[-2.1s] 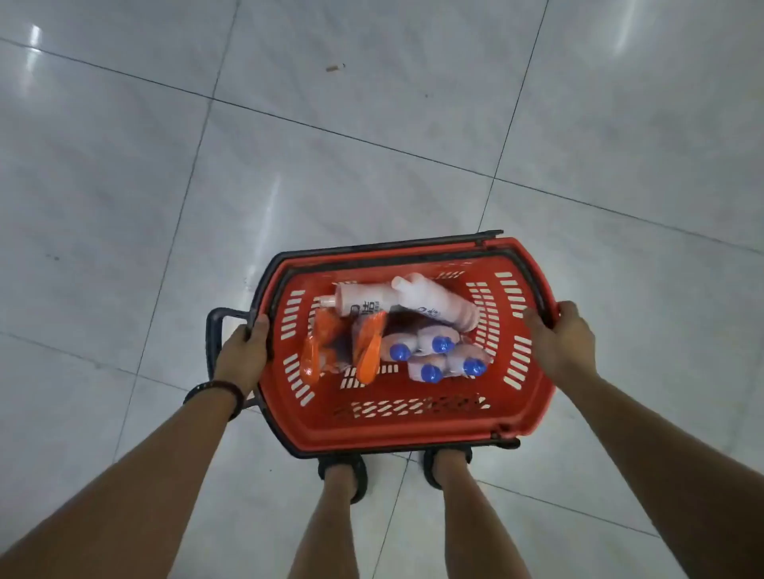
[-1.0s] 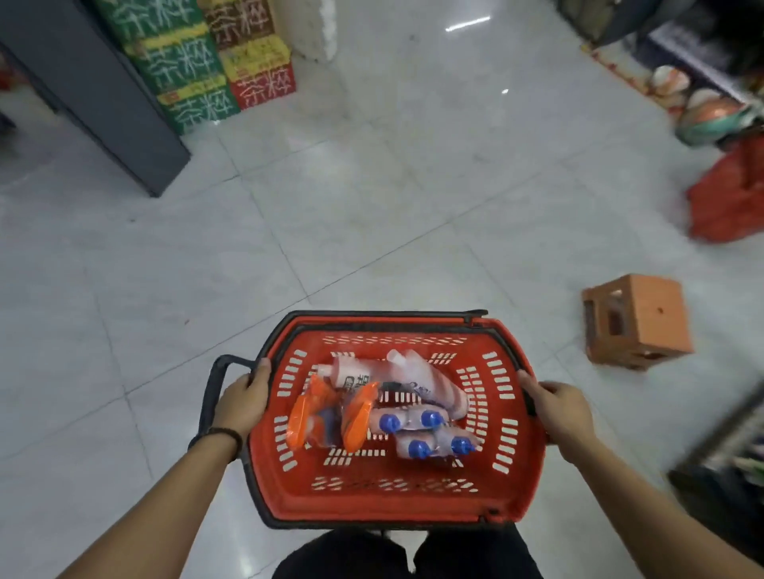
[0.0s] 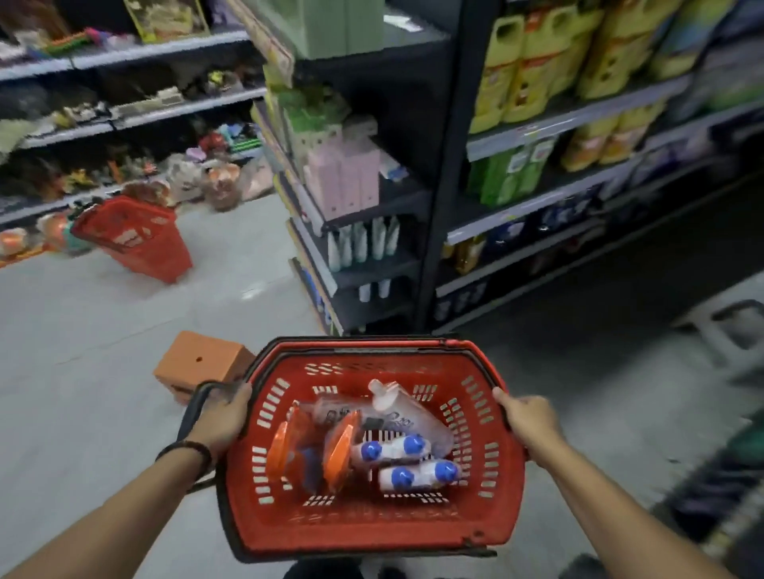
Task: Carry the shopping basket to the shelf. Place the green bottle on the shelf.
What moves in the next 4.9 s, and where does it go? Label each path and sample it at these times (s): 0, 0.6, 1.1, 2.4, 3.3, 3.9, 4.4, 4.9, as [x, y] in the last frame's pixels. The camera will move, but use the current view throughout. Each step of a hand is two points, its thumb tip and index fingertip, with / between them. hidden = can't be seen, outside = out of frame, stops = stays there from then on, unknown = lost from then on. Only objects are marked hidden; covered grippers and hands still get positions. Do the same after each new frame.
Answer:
red shopping basket: [372, 448] [586, 317] [750, 274] outside [713, 199] [687, 210] outside outside
left hand: [243, 378]/[245, 415] [496, 240]/[473, 270] [624, 204]/[585, 235] [735, 131]/[728, 151] [654, 226]/[641, 233] [641, 231]/[628, 242] [722, 161]/[716, 168] outside
right hand: [490, 389]/[496, 425] [697, 379]/[691, 411] outside outside [719, 201]/[725, 207] [690, 212]/[693, 221] [739, 147]/[725, 159] outside

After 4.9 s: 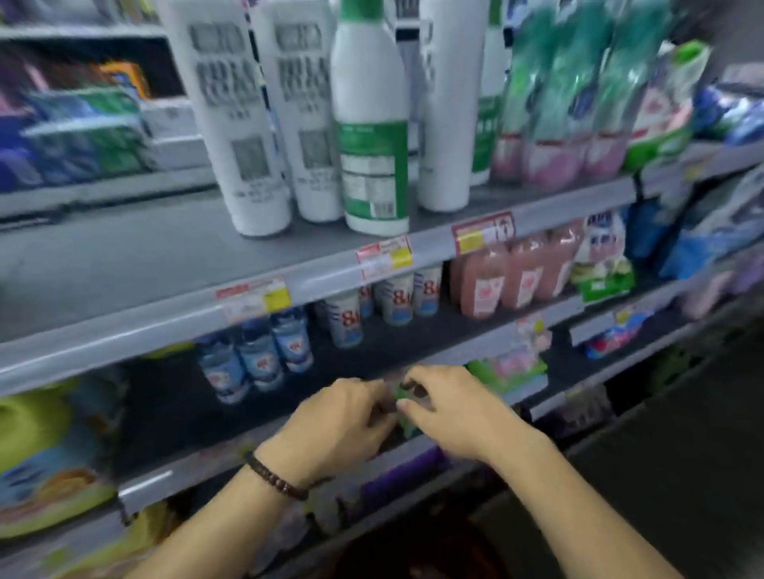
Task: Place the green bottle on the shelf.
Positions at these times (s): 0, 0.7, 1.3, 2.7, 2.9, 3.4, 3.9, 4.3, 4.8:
green-capped bottle with green label: [372, 119] [372, 119] [378, 99] [444, 126] [465, 123] [515, 104] [492, 115] [458, 137] [477, 133]
left hand: [400, 412]/[386, 414] [348, 189]/[335, 173] [400, 203]/[330, 79] [461, 167]/[442, 116] [482, 163]/[451, 129] [526, 137]/[520, 88] [553, 176]/[507, 117] [555, 179]/[503, 127] [484, 154]/[489, 128]
right hand: [394, 398]/[405, 390] [369, 158]/[414, 120] [356, 106]/[386, 93] [445, 151]/[461, 104] [467, 149]/[496, 101] [539, 114]/[549, 71] [528, 113]/[562, 81] [509, 130]/[538, 107] [523, 113]/[542, 89]

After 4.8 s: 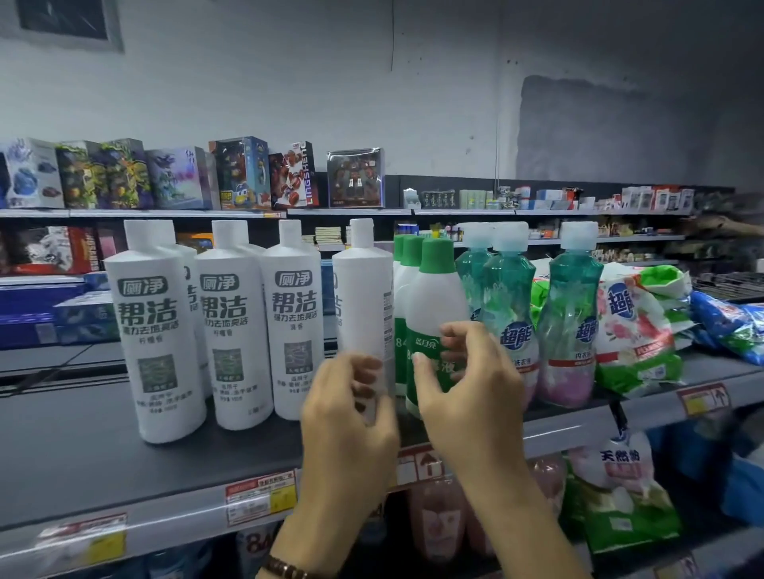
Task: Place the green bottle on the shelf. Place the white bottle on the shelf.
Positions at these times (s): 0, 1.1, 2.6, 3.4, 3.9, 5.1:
tall white cleaner bottle: [363, 320] [351, 304] [310, 336] [313, 327] stops
left hand: [383, 389]/[380, 367] [361, 384]/[310, 313] [283, 411]/[256, 363] outside outside outside
right hand: [420, 354]/[440, 332] [328, 314]/[333, 299] [281, 379]/[330, 340] outside outside outside

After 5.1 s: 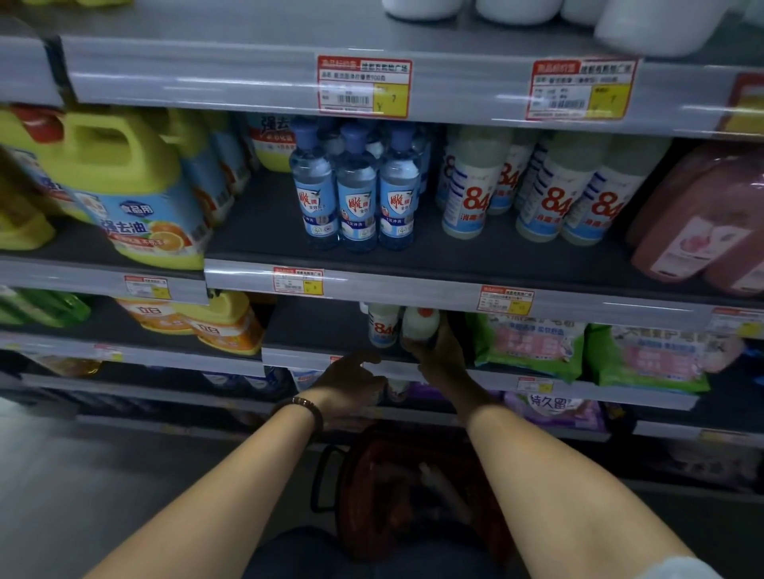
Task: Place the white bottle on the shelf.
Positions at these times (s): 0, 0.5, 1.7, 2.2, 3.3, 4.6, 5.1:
red-capped 84 disinfectant bottle: [420, 325] [433, 362] [499, 219] [503, 202] [472, 207] stops
red-capped 84 disinfectant bottle: [383, 325] [383, 325] hidden hidden hidden [378, 327] [380, 357]
left hand: [383, 375]/[380, 356] [392, 385]/[385, 345] [502, 280]/[486, 242] [504, 259]/[481, 229] [429, 275]/[430, 255] [325, 364]/[328, 362] [365, 379]/[364, 377]
right hand: [402, 339]/[425, 309] [418, 378]/[435, 350] [482, 264]/[497, 235] [486, 247]/[499, 213] [490, 278]/[498, 263] [362, 329]/[386, 307] [361, 369]/[378, 359]

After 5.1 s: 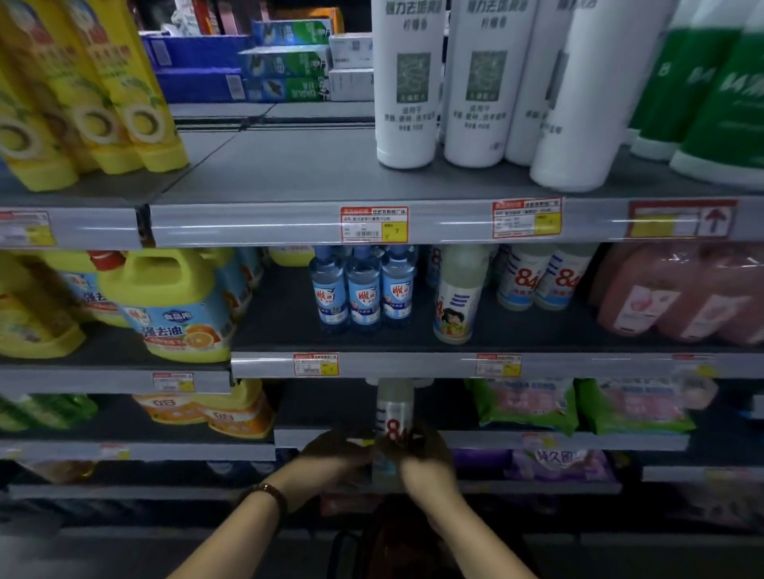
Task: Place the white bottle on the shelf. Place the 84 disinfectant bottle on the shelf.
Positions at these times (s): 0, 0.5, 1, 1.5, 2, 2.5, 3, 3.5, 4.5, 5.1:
red-capped 84 disinfectant bottle: [393, 427] [439, 486] [514, 374] [552, 328] [537, 293] [524, 294] [531, 308] stops
left hand: [386, 450]/[382, 449] [413, 531]/[421, 489] [530, 449]/[500, 397] [532, 385]/[515, 342] [527, 366]/[511, 310] [504, 373]/[501, 340] [422, 460]/[418, 465] [396, 488]/[389, 486] [397, 501]/[400, 502] [396, 494]/[399, 495]
right hand: [377, 441]/[392, 429] [420, 517]/[447, 490] [473, 412]/[509, 386] [527, 370]/[544, 319] [512, 324]/[538, 286] [504, 317]/[534, 283] [458, 432]/[461, 429] [419, 482]/[427, 478] [421, 492]/[427, 473] [399, 464]/[409, 435]

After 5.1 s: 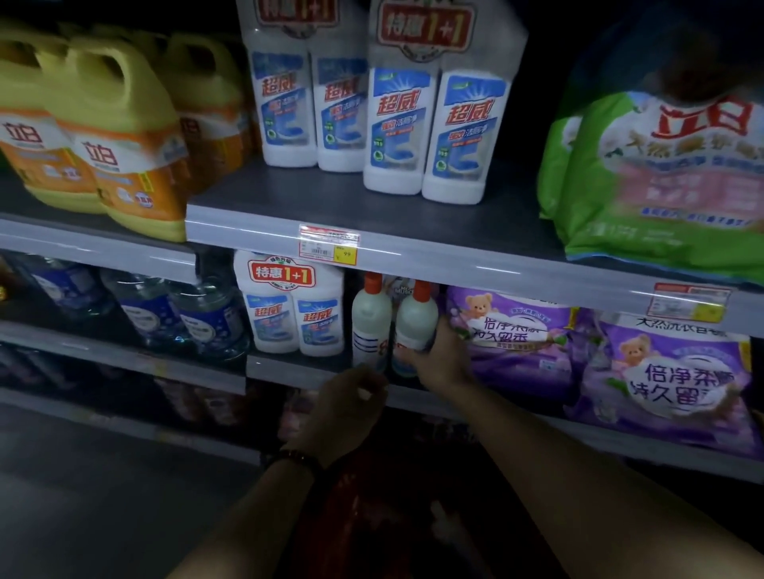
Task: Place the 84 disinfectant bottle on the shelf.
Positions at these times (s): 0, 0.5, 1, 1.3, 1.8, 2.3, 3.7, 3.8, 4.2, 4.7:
red-capped 84 disinfectant bottle: [414, 330] [438, 340] [638, 171] outside outside outside outside outside outside hidden
left hand: [382, 393]/[387, 392] [408, 409]/[399, 366] [700, 304]/[662, 211] outside unknown
right hand: [395, 352]/[419, 317] [419, 382]/[436, 328] [681, 210]/[660, 165] outside unknown

